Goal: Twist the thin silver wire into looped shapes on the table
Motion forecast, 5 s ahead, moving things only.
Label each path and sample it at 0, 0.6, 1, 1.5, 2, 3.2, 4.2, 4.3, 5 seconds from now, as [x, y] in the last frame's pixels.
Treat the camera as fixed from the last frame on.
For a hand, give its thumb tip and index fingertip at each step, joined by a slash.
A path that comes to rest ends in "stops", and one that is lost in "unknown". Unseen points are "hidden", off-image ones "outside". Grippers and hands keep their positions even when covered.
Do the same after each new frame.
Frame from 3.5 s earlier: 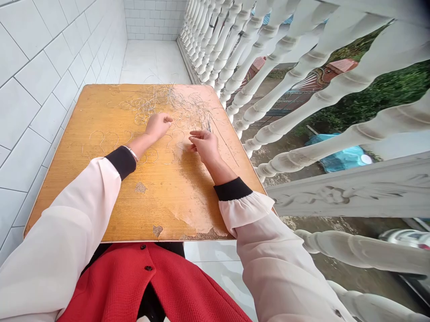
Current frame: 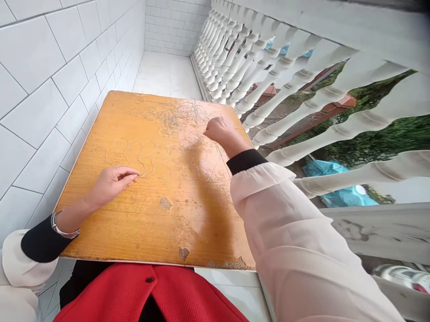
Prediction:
thin curved silver wire: [143, 165] [142, 164] [161, 161] [157, 171] [144, 174] [144, 171] [155, 190] [153, 189] [157, 191]
left hand: [135, 177]/[140, 178] [135, 178]/[140, 179] [156, 162]/[157, 157] [144, 159]/[147, 165] [137, 150]/[142, 160] [139, 157]/[140, 166] [153, 180]/[147, 192] [153, 178]/[149, 191] [161, 179]/[159, 186]
right hand: [203, 134]/[203, 135] [208, 115]/[205, 119] [172, 166]/[167, 170] [169, 167]/[169, 170] [151, 189]/[154, 185] [149, 191]/[152, 187] [167, 175]/[156, 172] [166, 174]/[156, 171] [169, 170]/[160, 164]

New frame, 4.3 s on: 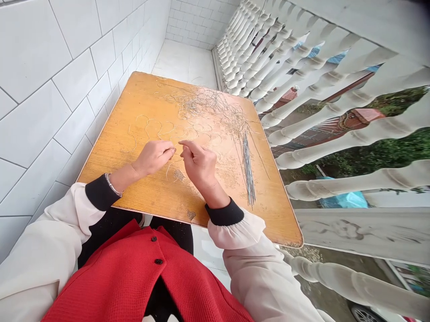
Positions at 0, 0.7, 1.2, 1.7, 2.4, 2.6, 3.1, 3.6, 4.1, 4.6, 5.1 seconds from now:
thin curved silver wire: [172, 160] [175, 164] [178, 151] [169, 145] [159, 132] [161, 133] [166, 144] [168, 154] [169, 151] [165, 146] [167, 145]
left hand: [173, 150]/[169, 161] [181, 151]/[178, 157] [177, 153]/[174, 154] [171, 144]/[168, 146] [162, 130]/[158, 132] [164, 132]/[161, 135] [171, 141]/[167, 144] [170, 151]/[166, 152] [171, 152]/[166, 153] [167, 143]/[164, 147] [168, 147]/[166, 150]
right hand: [186, 148]/[176, 145] [188, 146]/[179, 141] [186, 142]/[180, 142] [170, 156]/[171, 158] [179, 152]/[178, 151] [179, 152]/[172, 149] [168, 157]/[166, 160] [171, 156]/[171, 163] [175, 154]/[173, 160] [171, 161]/[162, 157] [173, 155]/[172, 162]

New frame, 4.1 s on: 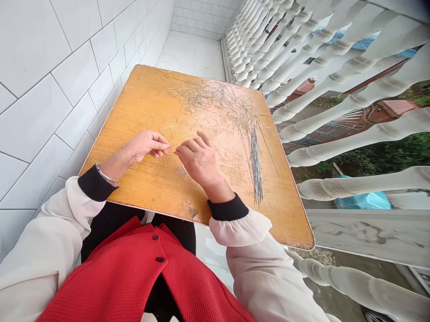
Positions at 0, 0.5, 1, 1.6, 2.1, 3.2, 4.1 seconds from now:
thin curved silver wire: [171, 146] [166, 141] [169, 141] [171, 136] [168, 136] [173, 138] [174, 140]
left hand: [173, 147]/[167, 148] [169, 138]/[165, 142] [170, 142]/[167, 145] stops
right hand: [177, 149]/[175, 156] [173, 157]/[164, 153] [175, 151]/[174, 158] [178, 149]/[176, 158] [177, 145]/[174, 150] [184, 141]/[181, 146] [186, 144]/[182, 140]

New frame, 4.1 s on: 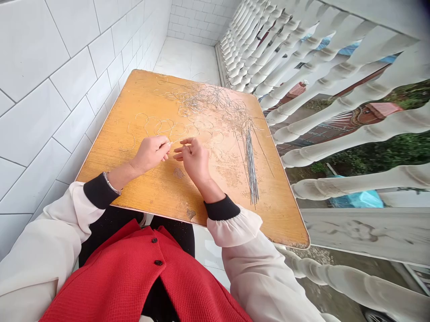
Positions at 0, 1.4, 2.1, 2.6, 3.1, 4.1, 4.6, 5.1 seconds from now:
thin curved silver wire: [171, 143] [179, 152] [177, 155] [182, 147] [182, 153] [183, 150] [179, 151] [176, 143]
left hand: [169, 145]/[166, 154] [175, 155]/[174, 158] [172, 158]/[172, 162] [173, 153]/[175, 146] [179, 162]/[173, 168] [181, 156]/[181, 152] [181, 152]/[177, 156] [171, 128]/[170, 136]
right hand: [183, 146]/[179, 143] [182, 141]/[182, 146] [176, 146]/[180, 153] [186, 142]/[186, 148] [183, 144]/[182, 151] [182, 143]/[182, 147] [181, 144]/[180, 149] [180, 147]/[181, 151]

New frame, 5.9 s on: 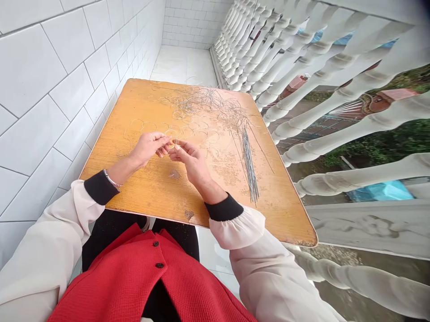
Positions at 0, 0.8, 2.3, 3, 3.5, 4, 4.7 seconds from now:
thin curved silver wire: [173, 144] [171, 158] [172, 159] [175, 157] [169, 156] [168, 154] [167, 146]
left hand: [176, 135]/[171, 146] [167, 143]/[164, 147] [164, 148]/[164, 146] [172, 158]/[171, 161] [168, 153]/[166, 157] stops
right hand: [173, 145]/[170, 143] [170, 150]/[172, 150] [175, 145]/[175, 149] [178, 140]/[177, 145] [170, 157]/[169, 161] [169, 151]/[170, 157] [171, 158]/[166, 149]

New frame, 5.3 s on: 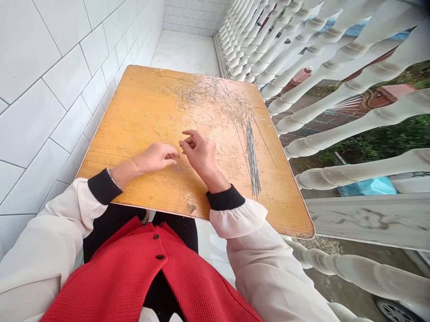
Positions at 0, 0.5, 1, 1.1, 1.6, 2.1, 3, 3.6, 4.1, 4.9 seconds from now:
thin curved silver wire: [179, 152] [174, 154] [173, 145] [174, 145] [176, 149] [173, 140] [168, 142] [168, 144] [179, 152] [177, 154]
left hand: [175, 163]/[176, 162] [164, 159]/[171, 164] [163, 148]/[168, 150] [165, 146]/[168, 148] [167, 157]/[170, 162] [174, 134]/[171, 139] [168, 133]/[167, 133] [165, 133]/[165, 134] [179, 142]/[170, 147] [164, 141]/[168, 140]
right hand: [180, 141]/[180, 135] [176, 147]/[170, 143] [181, 143]/[175, 137] [181, 142]/[177, 136] [181, 143]/[176, 137] [176, 148]/[173, 145] [166, 148]/[167, 153] [164, 148]/[165, 152] [179, 135]/[177, 145] [177, 136]/[178, 148]

